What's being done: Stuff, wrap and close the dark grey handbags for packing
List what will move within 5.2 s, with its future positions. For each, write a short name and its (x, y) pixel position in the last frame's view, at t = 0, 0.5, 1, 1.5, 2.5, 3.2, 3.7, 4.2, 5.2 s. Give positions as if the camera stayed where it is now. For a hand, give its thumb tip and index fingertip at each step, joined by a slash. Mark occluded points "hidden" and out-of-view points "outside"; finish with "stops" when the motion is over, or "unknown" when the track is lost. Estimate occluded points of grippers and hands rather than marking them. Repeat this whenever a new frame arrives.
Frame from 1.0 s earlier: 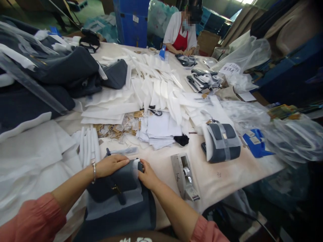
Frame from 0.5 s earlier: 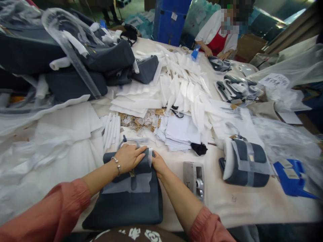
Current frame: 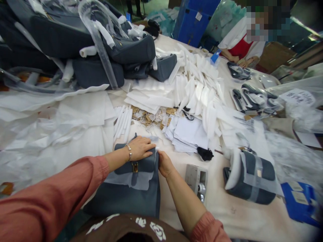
dark grey handbag with gold clasp and tissue lining: (129, 180) (128, 180) (129, 178) (130, 179) (134, 177) (133, 176) (133, 177) (133, 177) (124, 180)
left hand: (153, 154)/(156, 147) (148, 156)/(155, 149) (118, 166)/(113, 170) (122, 171)/(117, 172) (127, 166)/(127, 167) (132, 166)/(133, 168) (133, 169)/(132, 169) (131, 167)/(133, 168) (110, 171)/(107, 168)
right hand: (157, 150)/(152, 149) (149, 160)/(149, 151) (150, 159)/(150, 152) (150, 160)/(150, 153) (150, 159)/(150, 153) (150, 158)/(151, 153) (150, 159)/(150, 153) (150, 158)/(153, 151) (134, 174)/(129, 167)

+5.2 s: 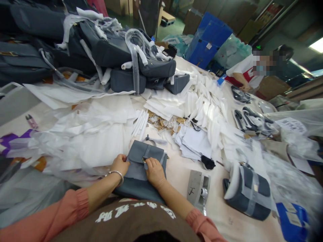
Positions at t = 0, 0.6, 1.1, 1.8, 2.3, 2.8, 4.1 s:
left hand: (130, 162)/(128, 159) (142, 158)/(136, 160) (138, 157)/(135, 155) (136, 158)/(135, 154) (135, 159)/(135, 154) (136, 158)/(136, 154) (134, 158)/(132, 156)
right hand: (149, 168)/(146, 161) (156, 164)/(153, 160) (156, 167)/(152, 163) (148, 170)/(146, 162) (147, 168)/(145, 162) (146, 170)/(143, 163) (145, 167)/(145, 166)

